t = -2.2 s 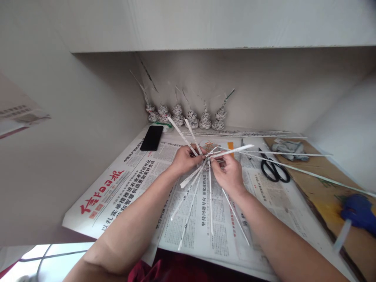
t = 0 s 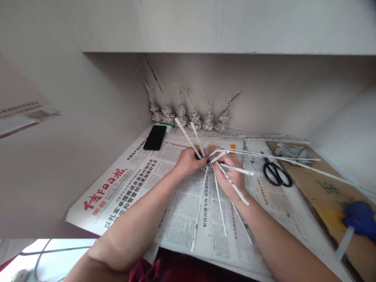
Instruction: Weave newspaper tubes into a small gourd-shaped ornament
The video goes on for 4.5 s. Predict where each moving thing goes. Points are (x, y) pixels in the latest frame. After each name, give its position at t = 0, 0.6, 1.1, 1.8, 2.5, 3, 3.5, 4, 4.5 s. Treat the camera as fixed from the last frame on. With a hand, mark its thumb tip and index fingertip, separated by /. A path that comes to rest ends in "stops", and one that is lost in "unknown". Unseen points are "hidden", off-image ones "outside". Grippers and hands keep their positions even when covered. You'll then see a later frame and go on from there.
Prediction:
right hand: (216, 161)/(214, 161) (222, 152)/(223, 149) (242, 143)/(242, 138) (216, 155)/(217, 157) (220, 152)/(222, 155) (217, 154)/(219, 156) (213, 156)/(213, 155) (215, 155)/(216, 158) (214, 158)/(215, 158)

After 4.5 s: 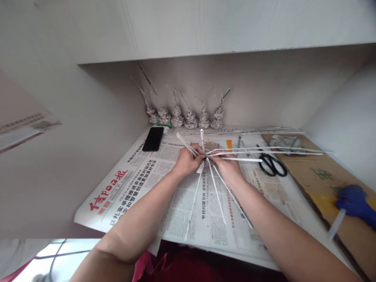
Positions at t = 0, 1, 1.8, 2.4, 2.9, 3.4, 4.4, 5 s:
right hand: (209, 153)/(210, 154) (209, 151)/(212, 154) (209, 156)/(209, 158) (210, 152)/(212, 153) (224, 142)/(216, 152) (209, 156)/(210, 152) (210, 153)/(212, 156) (207, 159)/(203, 154)

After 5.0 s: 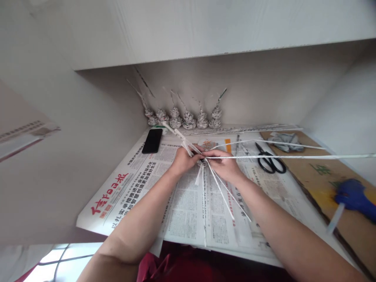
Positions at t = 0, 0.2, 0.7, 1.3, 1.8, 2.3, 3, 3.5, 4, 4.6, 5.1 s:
left hand: (203, 156)/(203, 150) (204, 155)/(202, 154) (204, 152)/(201, 151) (200, 169)/(205, 157) (205, 156)/(200, 154) (205, 155)/(199, 155) (205, 157)/(203, 154) (203, 155)/(201, 153) (204, 156)/(202, 154) (206, 159)/(205, 157) (203, 157)/(204, 155)
right hand: (206, 159)/(202, 154) (206, 156)/(204, 155) (206, 154)/(206, 155) (204, 154)/(206, 155) (205, 156)/(204, 156) (207, 151)/(208, 156) (205, 154)/(208, 156) (204, 157)/(206, 160) (208, 154)/(208, 155) (221, 140)/(214, 153) (210, 153)/(209, 150)

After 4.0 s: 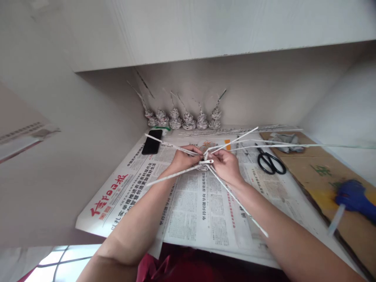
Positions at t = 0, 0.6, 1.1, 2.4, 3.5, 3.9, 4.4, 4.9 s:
right hand: (208, 155)/(207, 156) (220, 141)/(214, 154) (209, 153)/(209, 151) (209, 150)/(211, 153) (206, 154)/(209, 158) stops

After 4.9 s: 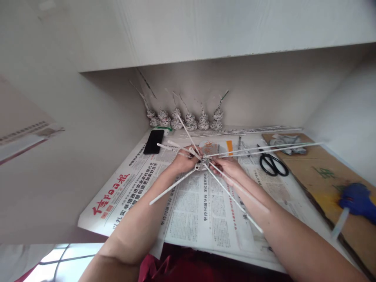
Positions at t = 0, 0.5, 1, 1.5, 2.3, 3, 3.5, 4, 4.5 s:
left hand: (202, 157)/(202, 156) (201, 156)/(201, 154) (202, 161)/(201, 156) (204, 159)/(203, 158) (208, 160)/(207, 160) (207, 161)/(209, 163) (207, 163)/(208, 162) (203, 157)/(201, 155) (204, 158)/(203, 155)
right hand: (208, 157)/(211, 160) (207, 158)/(205, 157) (209, 157)/(208, 157) (209, 153)/(212, 155) (215, 151)/(217, 153) (215, 148)/(217, 150) (210, 151)/(211, 153) (209, 157)/(208, 159) (210, 157)/(211, 163)

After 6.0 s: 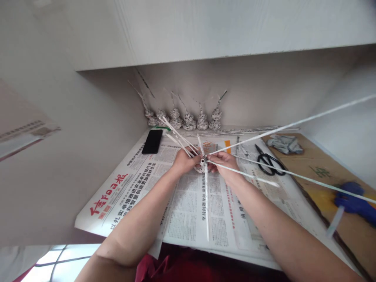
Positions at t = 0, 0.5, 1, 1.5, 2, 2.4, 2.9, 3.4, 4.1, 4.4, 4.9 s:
left hand: (203, 157)/(202, 155) (201, 157)/(201, 157) (202, 157)/(200, 157) (204, 158)/(203, 157) (207, 160)/(203, 156) (206, 163)/(207, 160) (208, 163)/(208, 162) (209, 164)/(207, 165) (208, 166)/(206, 158) (209, 165)/(208, 161) (205, 160)/(202, 158)
right hand: (205, 154)/(209, 158) (203, 159)/(204, 156) (206, 155)/(207, 158) (205, 159)/(205, 159) (210, 151)/(214, 153) (210, 152)/(212, 153) (211, 153)/(215, 154) (211, 153)/(215, 154) (209, 157)/(209, 154) stops

